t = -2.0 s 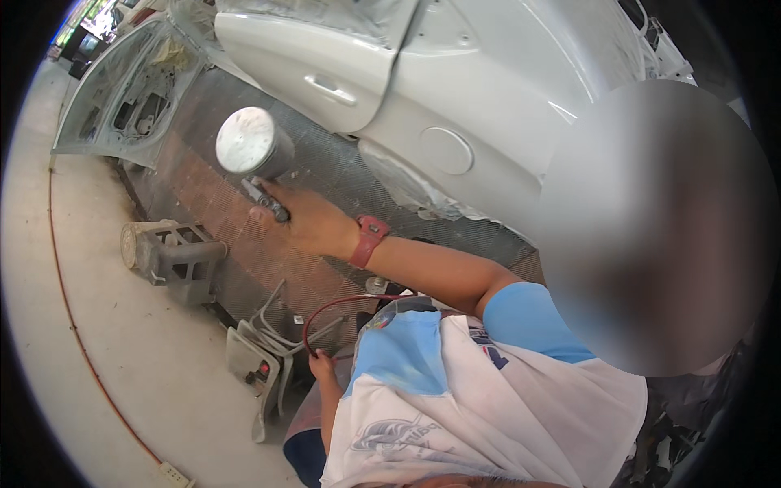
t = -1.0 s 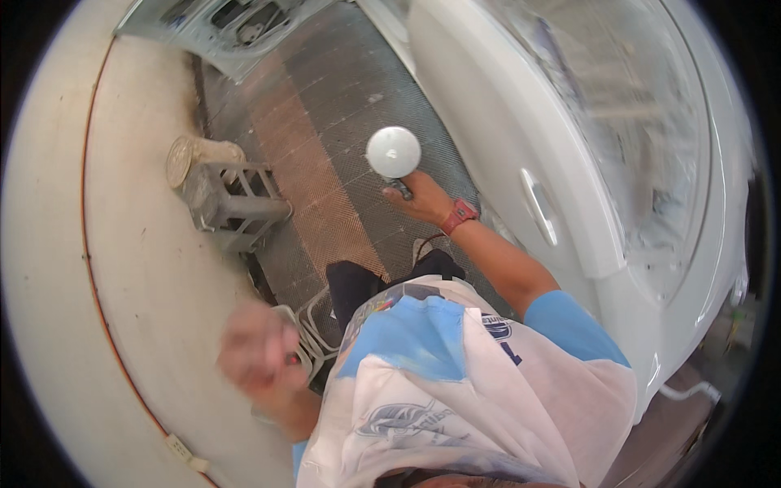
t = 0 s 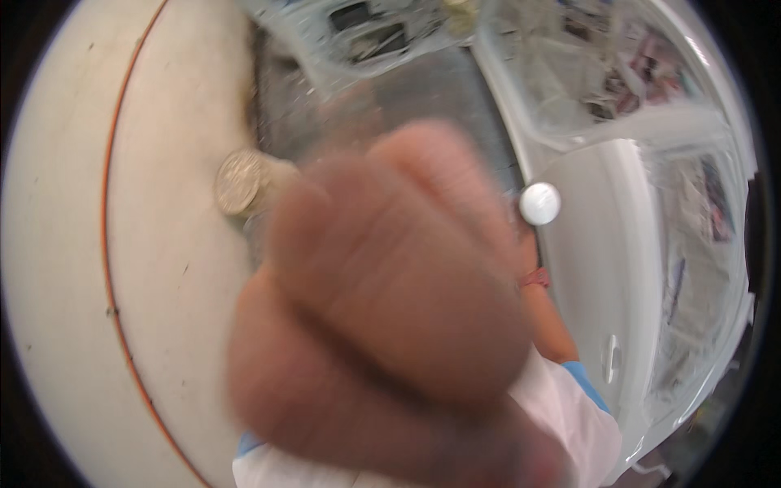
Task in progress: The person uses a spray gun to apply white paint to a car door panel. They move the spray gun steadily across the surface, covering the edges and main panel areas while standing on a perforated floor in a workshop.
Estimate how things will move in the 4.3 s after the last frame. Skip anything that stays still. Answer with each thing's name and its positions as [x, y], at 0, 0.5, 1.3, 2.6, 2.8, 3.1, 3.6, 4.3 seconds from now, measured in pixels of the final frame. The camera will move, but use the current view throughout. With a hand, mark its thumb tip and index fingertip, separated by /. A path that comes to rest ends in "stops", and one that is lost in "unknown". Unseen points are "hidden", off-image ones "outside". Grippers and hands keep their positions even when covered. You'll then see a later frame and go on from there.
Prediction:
spray gun with white-lidded cup: [537, 210] [511, 130] [507, 29] [524, 39] [535, 53] [541, 53] [558, 46] [570, 52]
red air hose: hidden hidden [497, 64] [505, 63] [527, 86] [525, 95] [536, 101] [556, 98]
left hand: [473, 477]/[432, 448] outside [485, 64]/[491, 67] [483, 50]/[487, 57] [493, 64]/[497, 70] [499, 67]/[504, 72] [515, 56]/[520, 60] [530, 58]/[533, 64]
right hand: [507, 227]/[514, 207] [497, 134]/[500, 124] [501, 14]/[503, 17] [519, 21]/[521, 32] [531, 34]/[536, 45] [537, 37]/[541, 46] [556, 29]/[563, 40] [567, 34]/[572, 44]

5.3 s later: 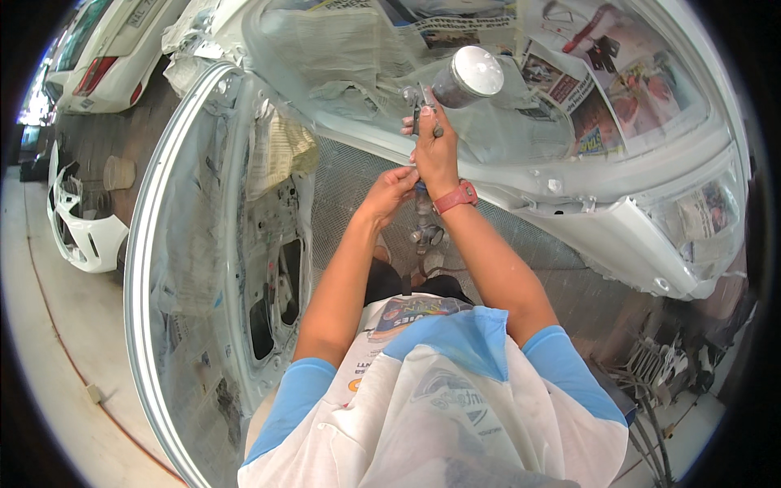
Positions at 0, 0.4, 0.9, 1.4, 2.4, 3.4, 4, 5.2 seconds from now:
spray gun with white-lidded cup: [433, 107] [359, 87] [274, 48] [281, 16] outside [251, 34] outside [720, 147]
red air hose: [444, 263] [384, 255] [351, 190] [374, 172] [426, 190] hidden [439, 188] [567, 219]
left hand: [417, 172]/[426, 170] [359, 157]/[368, 157] [295, 117]/[312, 113] [300, 76]/[316, 70] [470, 61]/[488, 71] [343, 322]/[344, 324] [331, 262]/[336, 264] [342, 234]/[342, 238]
right hand: [421, 107]/[424, 91] [335, 93]/[343, 81] [253, 57]/[261, 51] [261, 26]/[270, 24] outside [237, 44]/[248, 41] outside [729, 149]/[704, 128]

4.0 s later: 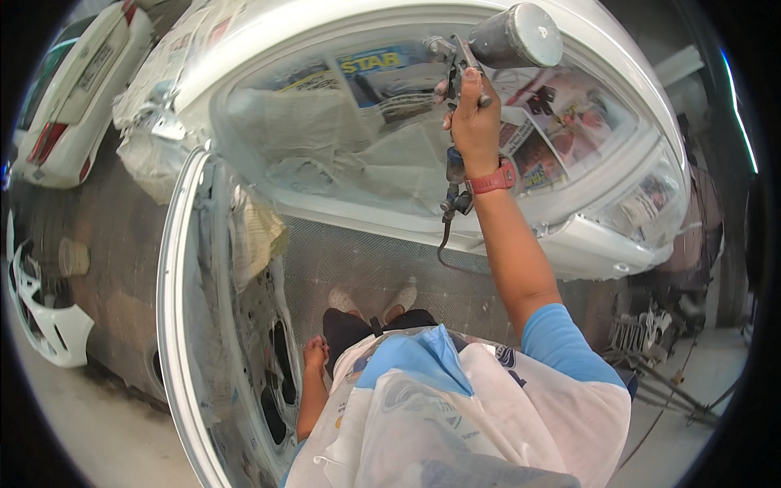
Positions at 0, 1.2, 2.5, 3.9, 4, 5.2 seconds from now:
spray gun with white-lidded cup: [470, 67] [651, 155] [663, 188] [235, 138] [232, 137] [282, 160]
red air hose: [445, 262] [537, 254] [502, 304] [363, 278] [363, 277] [339, 285]
left hand: [318, 336]/[323, 338] [323, 308]/[323, 312] [476, 325]/[479, 315] [366, 301]/[362, 302] [366, 299]/[363, 300] [293, 208]/[302, 202]
right hand: [468, 68]/[445, 70] [660, 154]/[635, 144] [666, 179]/[650, 174] [222, 144]/[226, 134] [219, 143]/[224, 132] [273, 163]/[275, 154]

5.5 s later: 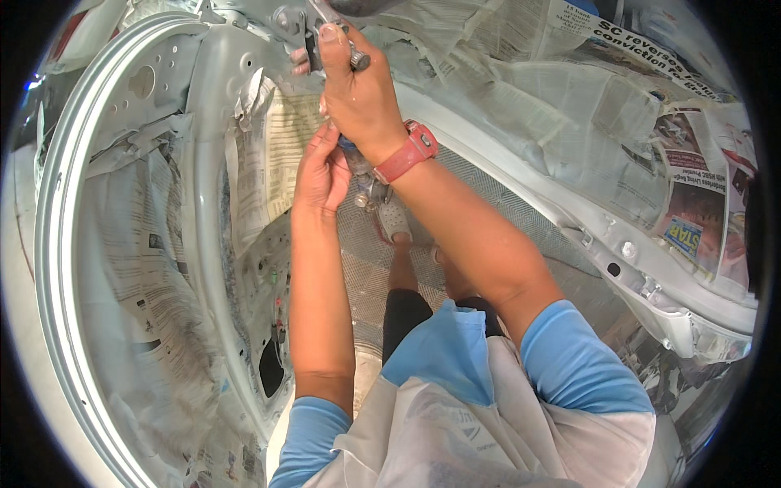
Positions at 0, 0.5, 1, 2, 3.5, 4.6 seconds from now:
spray gun with white-lidded cup: [336, 43] [355, 61] [354, 80] [331, 67] [361, 80] [364, 68]
red air hose: [383, 237] [371, 260] [379, 238] [429, 229] [425, 241] [437, 236]
left hand: [331, 127]/[343, 110] [333, 135]/[341, 131] [338, 154]/[346, 149] [432, 235]/[421, 226] [421, 257]/[412, 247] [428, 256]/[419, 242]
right hand: [313, 32]/[312, 14] [349, 55]/[334, 70] [353, 77]/[340, 88] [324, 78]/[325, 59] [357, 92]/[358, 80] [353, 79]/[355, 59]

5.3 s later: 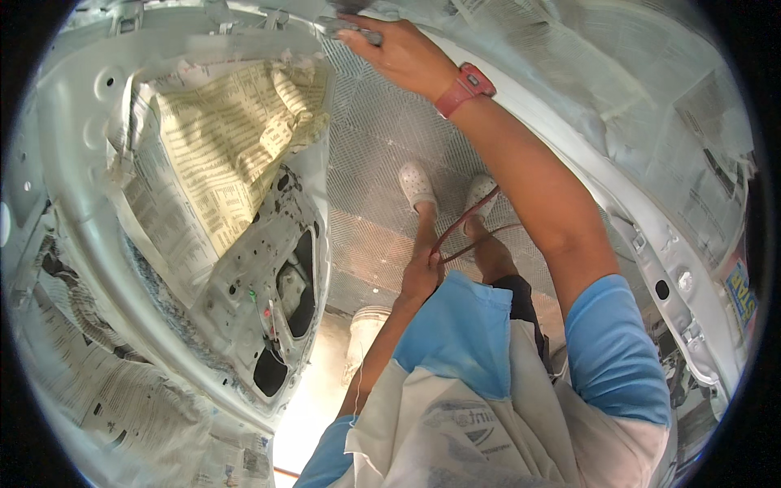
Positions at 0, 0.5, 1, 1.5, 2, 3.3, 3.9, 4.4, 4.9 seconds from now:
spray gun with white-lidded cup: [344, 24] [104, 17] outside [311, 0] [355, 24] [32, 162] [101, 20] [286, 20] [426, 79]
red air hose: [445, 235] [449, 232] [465, 219] [464, 218] [442, 217] [474, 265] [478, 219] [455, 237] [376, 263]
left hand: [436, 253]/[433, 250] [446, 254]/[441, 252] [459, 244]/[455, 242] [461, 226]/[455, 221] [440, 223]/[435, 220] [444, 289]/[440, 283] [451, 270]/[438, 244] [434, 264]/[426, 248] [379, 282]/[381, 281]
right hand: [340, 42]/[347, 24] [88, 80]/[139, 44] [211, 20]/outside [294, 17]/[305, 5] [343, 34]/[348, 26] unknown

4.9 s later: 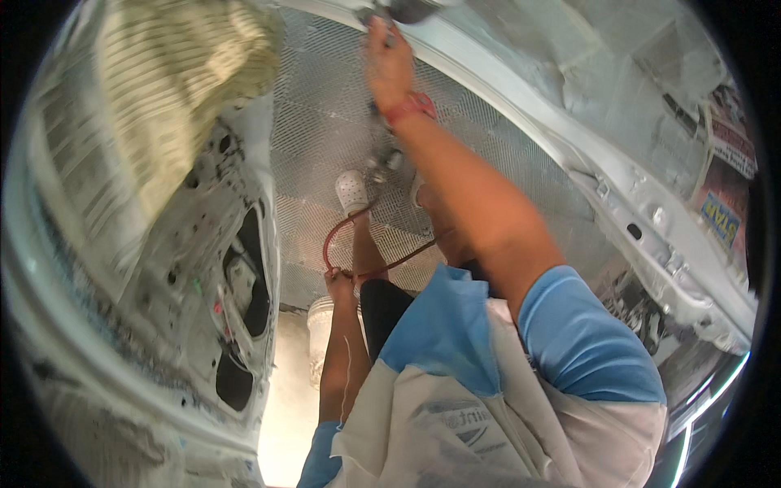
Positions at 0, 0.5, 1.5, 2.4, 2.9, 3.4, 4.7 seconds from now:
spray gun with white-lidded cup: [386, 24] [393, 116] [498, 99] [414, 127] [529, 171] [348, 111] [562, 206]
red air hose: [328, 244] [323, 230] [344, 236] [329, 237] [343, 230] [316, 229] [386, 218]
left hand: [335, 264]/[336, 264] [327, 255]/[331, 257] [338, 259]/[340, 260] [332, 263]/[334, 263] [339, 251]/[341, 254] [330, 265]/[333, 266] [378, 238]/[372, 240]
right hand: [372, 18]/[376, 16] [411, 15]/[408, 20] [495, 91]/[491, 93] [427, 61]/[427, 53] [525, 157]/[518, 157] [346, 47]/[350, 31] [562, 193]/[565, 193]

